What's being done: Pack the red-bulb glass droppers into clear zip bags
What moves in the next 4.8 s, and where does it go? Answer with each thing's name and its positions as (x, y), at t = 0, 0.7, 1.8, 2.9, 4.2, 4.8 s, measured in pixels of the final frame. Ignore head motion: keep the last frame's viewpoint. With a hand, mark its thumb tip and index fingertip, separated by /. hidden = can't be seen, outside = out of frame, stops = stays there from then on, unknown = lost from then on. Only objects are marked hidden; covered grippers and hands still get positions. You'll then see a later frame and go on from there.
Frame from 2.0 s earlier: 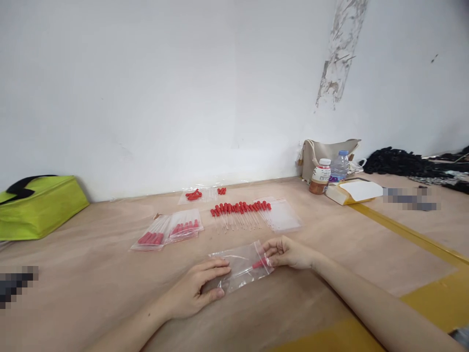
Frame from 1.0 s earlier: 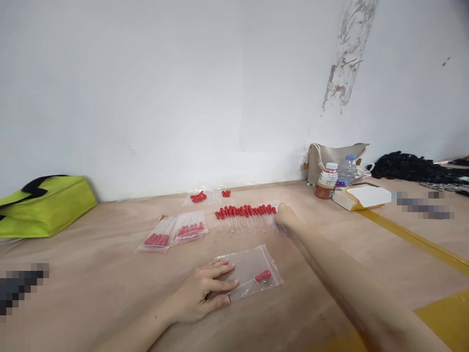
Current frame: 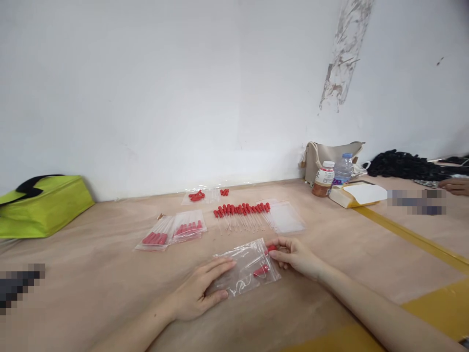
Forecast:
red-bulb glass dropper: (261, 255) (251, 274) stops
red-bulb glass dropper: (270, 213) (270, 213) (273, 210) (263, 254) (248, 267) (247, 267)
left hand: (225, 293)/(236, 264) (226, 294)/(238, 272) (226, 295)/(238, 274) (226, 292)/(235, 259) (228, 293)/(239, 264) (227, 294)/(240, 272)
right hand: (270, 253)/(269, 247) (266, 271)/(267, 271) (267, 204)/(270, 204) (270, 254)/(271, 244) (271, 277)/(264, 263) (271, 215)/(272, 211)

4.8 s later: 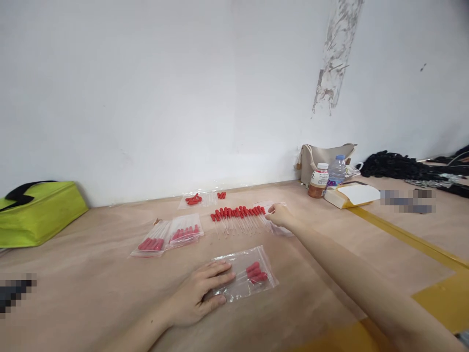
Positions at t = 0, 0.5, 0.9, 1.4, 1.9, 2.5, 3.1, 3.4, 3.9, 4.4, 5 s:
red-bulb glass dropper: (265, 216) (266, 214) (278, 237) (274, 238) (267, 246) (245, 262) (242, 266) (242, 266) (242, 266) (242, 266) hidden
red-bulb glass dropper: hidden hidden (265, 215) (265, 215) (265, 215) (265, 215) (265, 215) (264, 215) (278, 228) (270, 240) (249, 260)
left hand: (224, 298)/(237, 275) (225, 299)/(237, 272) (225, 298)/(237, 272) (225, 297)/(237, 273) (224, 298)/(235, 266) (225, 296)/(235, 265) (224, 298)/(237, 276) (225, 298)/(235, 272) (226, 298)/(236, 271) (226, 297)/(237, 272) (224, 297)/(235, 267)
right hand: (268, 217)/(268, 213) (267, 215)/(266, 212) (276, 232)/(278, 215) (276, 233)/(282, 226) (272, 240)/(275, 237) (259, 256)/(257, 257) (271, 215)/(272, 213) (265, 214)/(265, 213) (278, 227)/(281, 212) (272, 235)/(277, 230) (259, 254)/(264, 250)

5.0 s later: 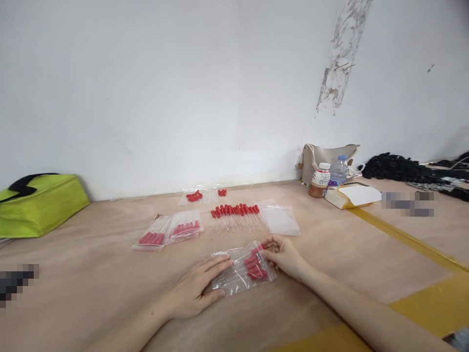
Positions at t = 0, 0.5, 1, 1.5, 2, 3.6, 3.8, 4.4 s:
clear zip bag: (243, 269) (241, 268) (245, 266) (243, 259) (239, 262) hidden (159, 232) (155, 233)
right hand: (258, 251)/(263, 248) (254, 247)/(257, 248) (263, 248)/(258, 243) (265, 265)/(261, 254) (256, 262)/(254, 252) (284, 216)/(289, 213) (288, 215)/(289, 212) (284, 213)/(288, 208)

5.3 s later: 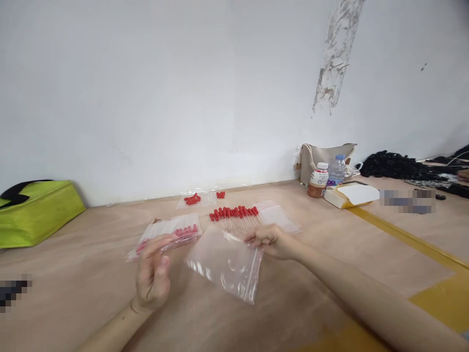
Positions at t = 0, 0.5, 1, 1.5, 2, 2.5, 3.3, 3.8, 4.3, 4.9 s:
clear zip bag: (227, 262) (230, 284) (232, 285) (240, 282) (238, 280) (236, 283) (242, 280) stops
red-bulb glass dropper: (258, 216) (258, 216) (264, 227) (274, 245) (259, 266) (251, 278) (246, 283) stops
red-bulb glass dropper: hidden hidden hidden hidden hidden (257, 218) (257, 218) (272, 213) (274, 244) (247, 278)
left hand: (170, 257)/(176, 244) (222, 304)/(232, 276) (215, 312)/(229, 287) (225, 308)/(236, 284) (223, 307)/(230, 266) (224, 305)/(230, 266) (215, 304)/(228, 283) (217, 307)/(228, 285) (217, 303)/(228, 275) (217, 302)/(227, 273)
right hand: (256, 246)/(255, 252) (260, 217)/(258, 214) unknown

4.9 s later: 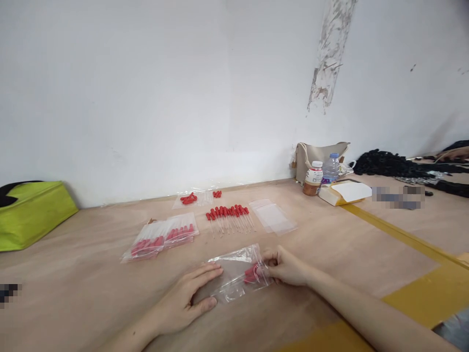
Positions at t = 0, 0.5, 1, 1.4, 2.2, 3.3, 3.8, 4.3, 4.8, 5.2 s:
red-bulb glass dropper: (243, 275) (237, 264) stops
red-bulb glass dropper: hidden (248, 215) (250, 211) (281, 235) (274, 243) (237, 264) stops
red-bulb glass dropper: hidden hidden hidden hidden hidden (244, 215) (248, 212) (252, 209) (275, 238) (272, 245)
left hand: (214, 300)/(224, 271) (214, 299)/(230, 284) (214, 301)/(228, 283) (214, 299)/(228, 278) (214, 298)/(227, 279) (213, 299)/(227, 278) (214, 300)/(227, 277) (215, 301)/(233, 281) stops
right hand: (259, 270)/(255, 271) (260, 225)/(260, 224) (245, 206)/(247, 202) (281, 227)/(283, 218) (279, 237)/(284, 230) (259, 228)/(258, 228) unknown

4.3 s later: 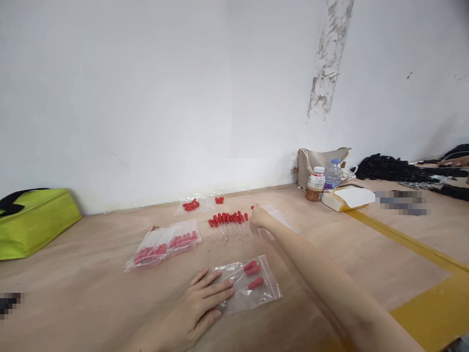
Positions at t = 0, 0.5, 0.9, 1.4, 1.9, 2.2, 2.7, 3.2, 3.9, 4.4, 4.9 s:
clear zip bag: (247, 285) (248, 283) (247, 282) (245, 282) (245, 280) (245, 282) (246, 283) (243, 280) (240, 273) stops
red-bulb glass dropper: (256, 216) (279, 246) (277, 254) (257, 267) (245, 278) (244, 283) (244, 283) (244, 283) hidden hidden hidden
red-bulb glass dropper: (248, 223) (248, 223) (248, 223) (248, 223) (248, 223) (248, 223) (248, 223) (257, 224) (283, 244) (283, 251) (278, 253)
right hand: (252, 218)/(253, 208) (278, 238)/(284, 229) (274, 246)/(279, 237) (264, 267)/(265, 260) (265, 265)/(260, 251) (263, 276)/(257, 256) (266, 244)/(264, 240) (250, 219)/(251, 207) (278, 235)/(286, 228) (277, 243)/(284, 235) (275, 247)/(283, 243)

